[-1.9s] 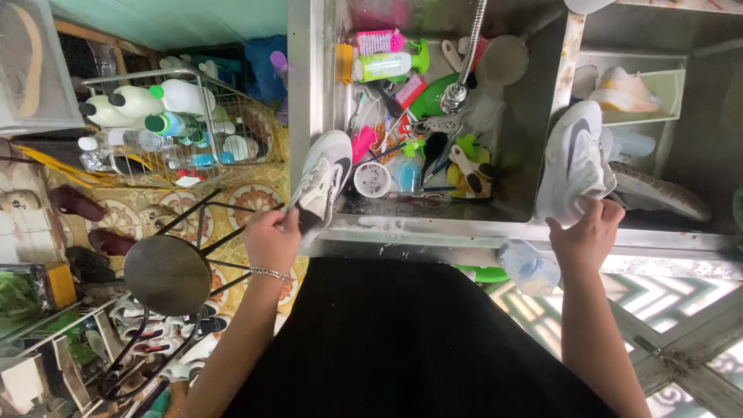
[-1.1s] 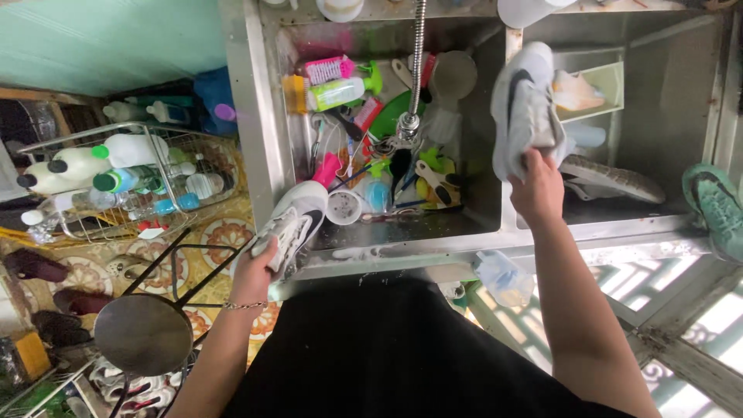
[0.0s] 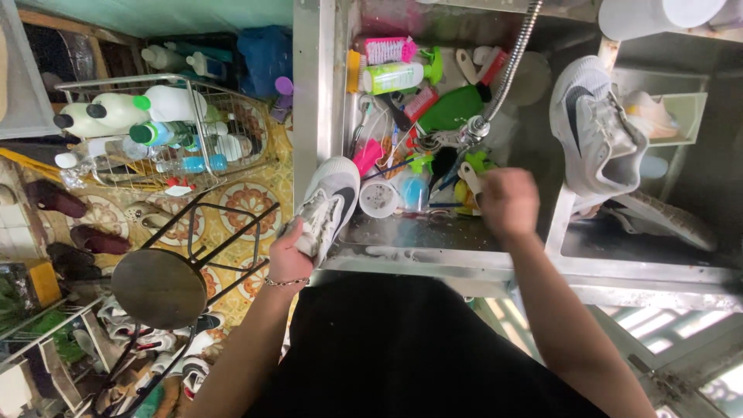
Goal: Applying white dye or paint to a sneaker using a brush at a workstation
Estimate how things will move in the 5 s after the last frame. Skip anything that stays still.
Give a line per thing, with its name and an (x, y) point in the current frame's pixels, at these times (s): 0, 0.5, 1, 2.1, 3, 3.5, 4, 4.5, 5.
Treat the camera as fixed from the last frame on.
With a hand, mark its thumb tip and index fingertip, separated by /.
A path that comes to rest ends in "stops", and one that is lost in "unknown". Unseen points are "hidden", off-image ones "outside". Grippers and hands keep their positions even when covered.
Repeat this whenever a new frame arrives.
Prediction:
white sneaker with black swoosh: (327, 209) (322, 205) (325, 199) (316, 173) (355, 270) (373, 296) (372, 304) stops
long blue paintbrush: (389, 170) (400, 153) (431, 25) (463, 127) outside outside outside outside outside
left hand: (301, 218)/(313, 205) (287, 215)/(306, 208) (293, 195)/(325, 209) (249, 198)/(311, 162) (274, 306)/(339, 246) (299, 344)/(349, 275) (278, 358)/(341, 289) (261, 362)/(337, 289) (260, 361)/(333, 287)
right hand: (483, 187)/(488, 187) (408, 167)/(405, 163) outside/(431, 24) (472, 100)/(494, 120) (530, 300)/(556, 327) (494, 351)/(526, 385) (565, 350)/(583, 383) (483, 366)/(505, 404) (527, 358)/(548, 395)

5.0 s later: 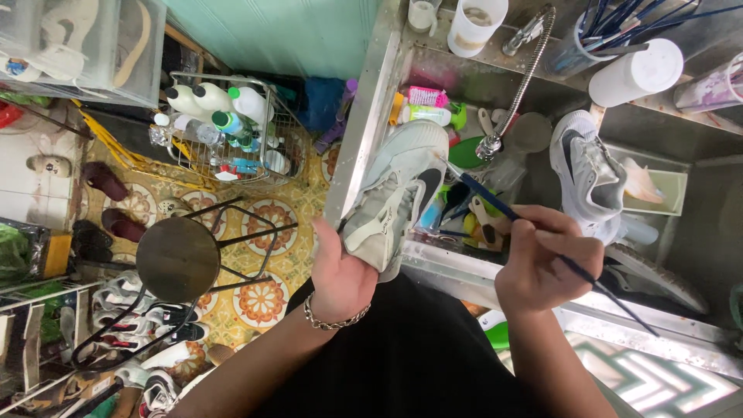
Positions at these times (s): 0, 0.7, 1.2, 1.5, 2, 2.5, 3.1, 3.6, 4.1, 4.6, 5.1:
white sneaker with black swoosh: (398, 195) (388, 196) (369, 178) (347, 165) (326, 169) (354, 127) (385, 158) (393, 185) (393, 191) stops
long blue paintbrush: (546, 244) (538, 259) (502, 223) (510, 70) (472, 10) (491, 121) (511, 203) (517, 239) (505, 275) (520, 261) (517, 272)
left hand: (312, 215)/(375, 182) (300, 213)/(371, 182) (280, 190)/(353, 161) (277, 173)/(339, 152) (263, 177)/(313, 162) (281, 141)/(345, 118) (294, 185)/(364, 154) (304, 218)/(371, 178) (310, 239)/(380, 197) (318, 241)/(387, 200) (315, 240)/(388, 199)
right hand: (514, 215)/(528, 249) (509, 230)/(525, 264) (472, 205)/(490, 229) (497, 59)/(506, 66) (464, 6)/(468, 6) (493, 104)/(506, 121) (490, 184)/(508, 205) (501, 220)/(516, 235) (494, 269)/(521, 273) (511, 247)/(531, 260) (502, 258)/(530, 270)

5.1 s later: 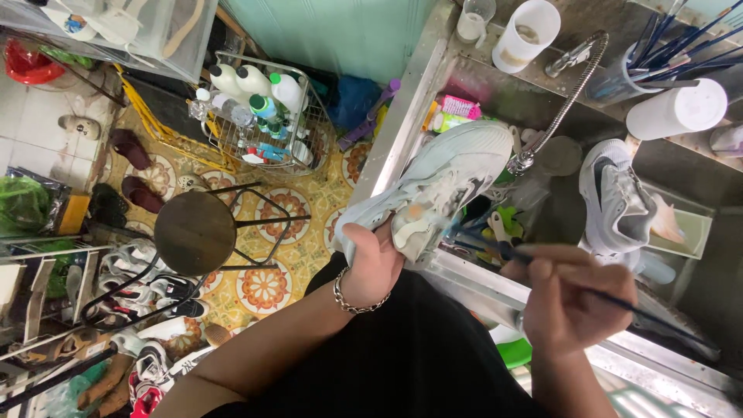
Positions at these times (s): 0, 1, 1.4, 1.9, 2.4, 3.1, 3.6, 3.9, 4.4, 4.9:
white sneaker with black swoosh: (434, 189) (438, 171) (438, 176) (439, 180) (432, 174) (378, 144) (355, 141) (379, 140) (412, 148) (418, 168)
long blue paintbrush: (557, 276) (548, 312) (560, 314) (550, 302) (546, 294) (549, 84) (526, 25) (555, 46) (529, 167) (559, 217)
left hand: (348, 225)/(421, 195) (310, 186)/(422, 161) (315, 195)/(404, 163) (319, 196)/(428, 175) (316, 191)/(416, 167) (291, 162)/(378, 139) (277, 162)/(346, 137) (301, 162)/(360, 155) (329, 183)/(397, 162) (318, 196)/(395, 164)
right hand: (543, 262)/(570, 276) (519, 308)/(543, 319) (538, 309)/(570, 322) (527, 301)/(552, 311) (527, 296)/(544, 308) (553, 73)/(564, 86) (519, 18)/(522, 21) (564, 38)/(567, 50) (521, 159)/(537, 164) (561, 211)/(583, 230)

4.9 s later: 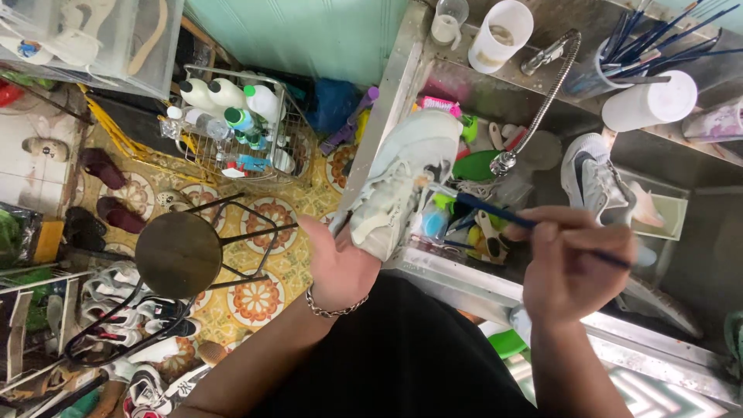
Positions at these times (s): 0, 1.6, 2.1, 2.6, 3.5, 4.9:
white sneaker with black swoosh: (403, 183) (376, 178) (366, 165) (348, 168) (381, 169) (398, 212)
long blue paintbrush: (546, 230) (459, 313) (553, 152) (485, 29) (532, 178) (573, 269)
left hand: (304, 219)/(380, 180) (328, 223)/(376, 202) (297, 203)/(359, 166) (263, 191)/(337, 161) (271, 177)/(358, 144) (278, 220)/(375, 181)
right hand: (548, 224)/(570, 242) (435, 296)/(447, 300) (532, 124)/(543, 152) (475, 31)/(475, 25) (550, 171)/(564, 177) (559, 265)/(584, 283)

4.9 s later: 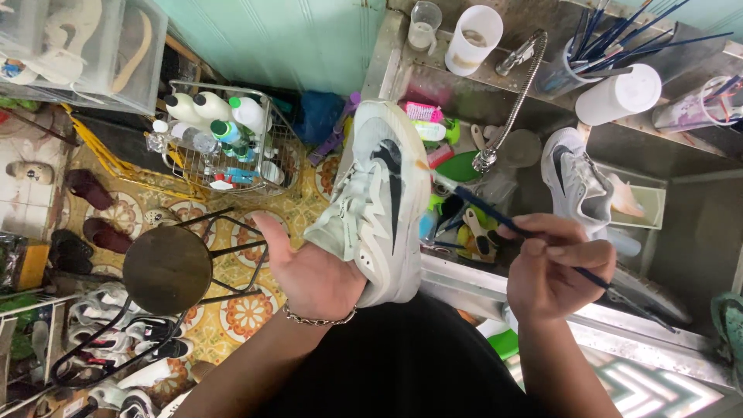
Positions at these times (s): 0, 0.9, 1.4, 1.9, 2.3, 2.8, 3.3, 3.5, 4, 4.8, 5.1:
white sneaker with black swoosh: (377, 203) (372, 189) (352, 170) (350, 177) (308, 158) (339, 159) (369, 178) (376, 188) (379, 197) (364, 192) (362, 188)
long blue paintbrush: (546, 246) (528, 260) (492, 170) (490, 85) (458, 23) (533, 87) (542, 198) (548, 219) (515, 251) (523, 275) (508, 263)
left hand: (258, 216)/(353, 175) (279, 223)/(360, 181) (278, 214)/(343, 178) (347, 233)/(314, 211) (367, 199)/(362, 174) (395, 202)/(384, 179) (422, 241)/(406, 198) (430, 254)/(417, 205) (437, 261)/(417, 218) (431, 249)/(407, 227) (418, 259)/(428, 242)
right hand: (532, 242)/(557, 259) (491, 240)/(514, 266) (470, 155)/(484, 178) (489, 72)/(497, 78) (445, 24)/(448, 25) (527, 69)/(537, 84) (535, 183)/(552, 197) (540, 203)/(562, 220) (506, 241)/(518, 265) (498, 257)/(520, 274) (493, 260)/(500, 285)

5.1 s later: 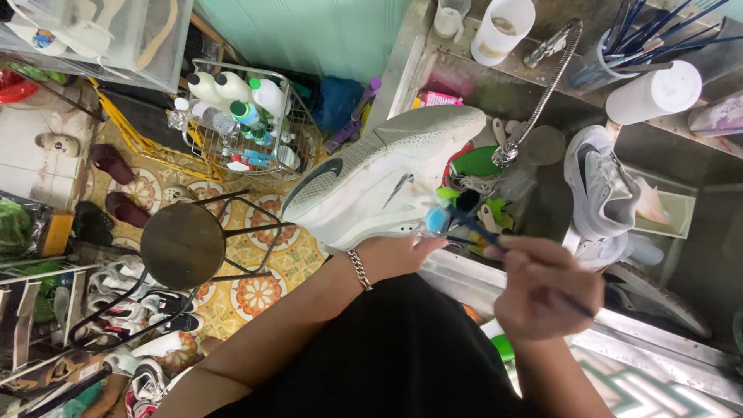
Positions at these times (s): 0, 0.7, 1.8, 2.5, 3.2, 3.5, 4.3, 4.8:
white sneaker with black swoosh: (380, 178) (369, 179) (335, 146) (380, 134) (394, 189) (396, 191) (391, 181) (383, 172)
long blue paintbrush: (528, 262) (518, 264) (497, 14) (520, 137) (573, 262) (572, 282) (560, 296) (558, 263)
left hand: (432, 253)/(443, 237) (437, 236)/(416, 199) (269, 165)/(317, 139) (291, 143)/(366, 122) (288, 185)/(368, 156) (314, 208)/(364, 168) (378, 244)/(370, 199) (375, 235)/(368, 206)
right hand: (512, 258)/(518, 284) (494, 255)/(515, 267) (486, 12)/(489, 13) (515, 127)/(536, 134) (557, 254)/(583, 262) (553, 271)/(578, 282) (531, 295)/(556, 299) (533, 271)/(551, 268)

